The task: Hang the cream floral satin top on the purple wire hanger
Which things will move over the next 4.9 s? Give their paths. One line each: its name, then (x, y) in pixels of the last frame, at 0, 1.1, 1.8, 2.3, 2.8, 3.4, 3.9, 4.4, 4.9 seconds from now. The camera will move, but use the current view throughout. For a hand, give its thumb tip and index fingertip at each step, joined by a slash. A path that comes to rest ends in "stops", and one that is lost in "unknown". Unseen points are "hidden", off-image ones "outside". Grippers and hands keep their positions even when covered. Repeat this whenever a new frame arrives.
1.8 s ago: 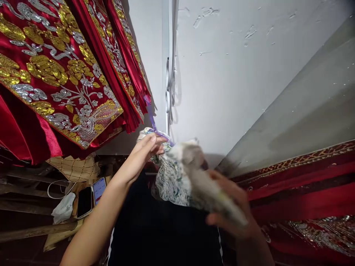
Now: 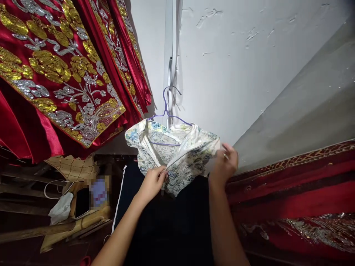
cream floral satin top: (175, 157) (172, 148) (173, 154) (185, 161) (166, 166) (163, 183) (170, 180) (167, 173) (162, 166)
left hand: (169, 171)/(169, 179) (176, 135)/(162, 133) (167, 149)/(158, 135) (173, 142)/(172, 143) (155, 156)/(150, 145) (171, 178)/(163, 158) (161, 163)/(169, 159) (151, 169)/(138, 177) (129, 158)/(132, 151)
right hand: (224, 152)/(224, 147) (176, 158)/(175, 156) (190, 123)/(186, 125) (238, 160)/(240, 160) (195, 161)/(195, 161) (170, 161)/(161, 175) (165, 177)/(166, 172) (175, 142)/(175, 135) (185, 145)/(194, 153)

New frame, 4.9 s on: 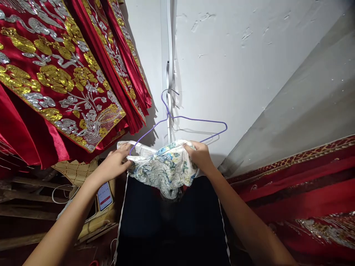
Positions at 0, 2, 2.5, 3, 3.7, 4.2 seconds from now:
cream floral satin top: (165, 168) (182, 152) (179, 152) (151, 199) (186, 155) (179, 162)
purple wire hanger: (173, 129) (173, 129) (152, 117) (141, 145) (201, 106) hidden
left hand: (131, 161)/(135, 154) (139, 126)/(142, 125) (143, 128)/(147, 126) (142, 158)/(144, 158) (151, 164)/(158, 154) (165, 168)/(166, 167)
right hand: (186, 146)/(196, 153) (248, 119)/(245, 125) (211, 120)/(204, 125) (186, 184)/(171, 156) (249, 133)/(243, 135) unknown

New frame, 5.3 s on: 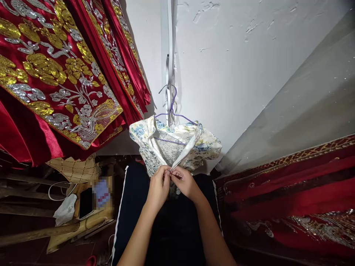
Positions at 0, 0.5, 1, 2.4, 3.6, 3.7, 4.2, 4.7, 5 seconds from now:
cream floral satin top: (175, 150) (175, 150) (175, 150) (173, 150) (175, 159) (174, 159) (189, 158) (189, 160) (166, 171)
left hand: (170, 173)/(174, 172) (173, 174)/(177, 173) (174, 174)/(177, 174) (172, 173)/(166, 180) (173, 138)/(172, 144) (173, 140)/(173, 145) (173, 139)/(165, 126) (154, 135)/(151, 142) (143, 148)/(134, 159)
right hand: (170, 174)/(169, 176) (171, 176)/(168, 175) (172, 174)/(170, 174) (170, 176)/(172, 179) (174, 134)/(173, 138) (175, 134)/(174, 138) (266, 143)/(258, 154) (242, 165)/(238, 172) (195, 158)/(192, 159)

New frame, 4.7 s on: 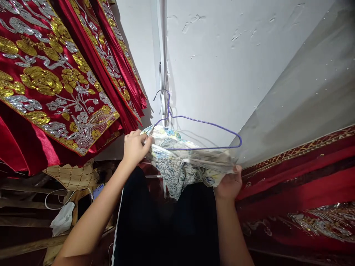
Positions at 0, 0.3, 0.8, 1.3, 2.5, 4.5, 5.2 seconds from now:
cream floral satin top: (186, 163) (164, 174) (166, 188) (168, 172) (163, 175) (175, 160) (172, 184)
purple wire hanger: (180, 129) (180, 129) (180, 129) (180, 129) (180, 129) (180, 129) (143, 144)
left hand: (151, 138)/(148, 145) (140, 152)/(132, 164) (164, 171)/(158, 153) (153, 170)/(147, 175) (137, 177)/(132, 183) (136, 133)/(135, 136) (153, 145)/(158, 152)
right hand: (237, 165)/(234, 172) (191, 160)/(189, 161) (168, 155)/(157, 166) (184, 142)/(181, 134) (185, 154)/(181, 151) (216, 136)/(196, 139) (184, 210)/(173, 196)

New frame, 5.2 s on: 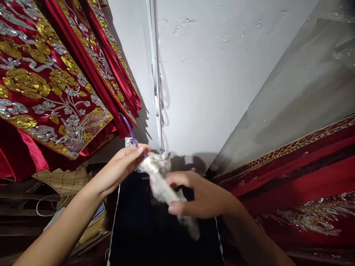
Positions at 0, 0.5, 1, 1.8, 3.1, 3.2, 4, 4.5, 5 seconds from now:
cream floral satin top: (164, 185) (127, 187) (161, 155) (159, 153) (163, 153) (164, 154) (164, 155) (161, 159) (161, 160)
purple wire hanger: (136, 145) (104, 159) (156, 115) (154, 118) stops
left hand: (145, 146)/(151, 153) (101, 162)/(103, 161) (148, 165)/(152, 151) (162, 179)/(167, 172) (164, 154)/(165, 145) (164, 153)/(162, 142) (165, 140)/(164, 138) (165, 146)/(167, 145) (163, 148)/(166, 144)
right hand: (175, 210)/(165, 197) (167, 154)/(170, 161) (214, 118)/(203, 118) (161, 181)/(161, 179) (163, 181)/(165, 179) (164, 182)/(166, 180) (164, 186)/(166, 184) (170, 152)/(168, 140) (164, 148)/(166, 150)

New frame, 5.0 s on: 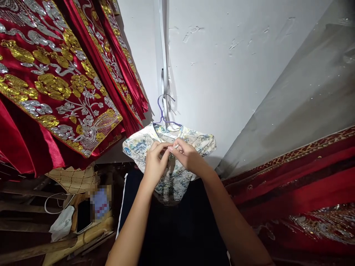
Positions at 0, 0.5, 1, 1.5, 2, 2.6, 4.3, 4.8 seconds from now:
cream floral satin top: (170, 161) (171, 163) (171, 162) (167, 158) (179, 163) (165, 157) (164, 192) (175, 184)
left hand: (172, 149)/(175, 146) (168, 145)/(153, 128) (169, 143)/(155, 122) (167, 159)/(167, 143) (159, 150)/(158, 149) (158, 163)/(148, 143) (164, 201)/(165, 201) (160, 182)/(156, 190)
right hand: (172, 149)/(174, 152) (166, 141)/(167, 144) (167, 139)/(167, 140) (184, 125)/(181, 126) (225, 162)/(228, 164) (195, 145)/(204, 138) (160, 181)/(155, 177) (185, 162)/(188, 161)

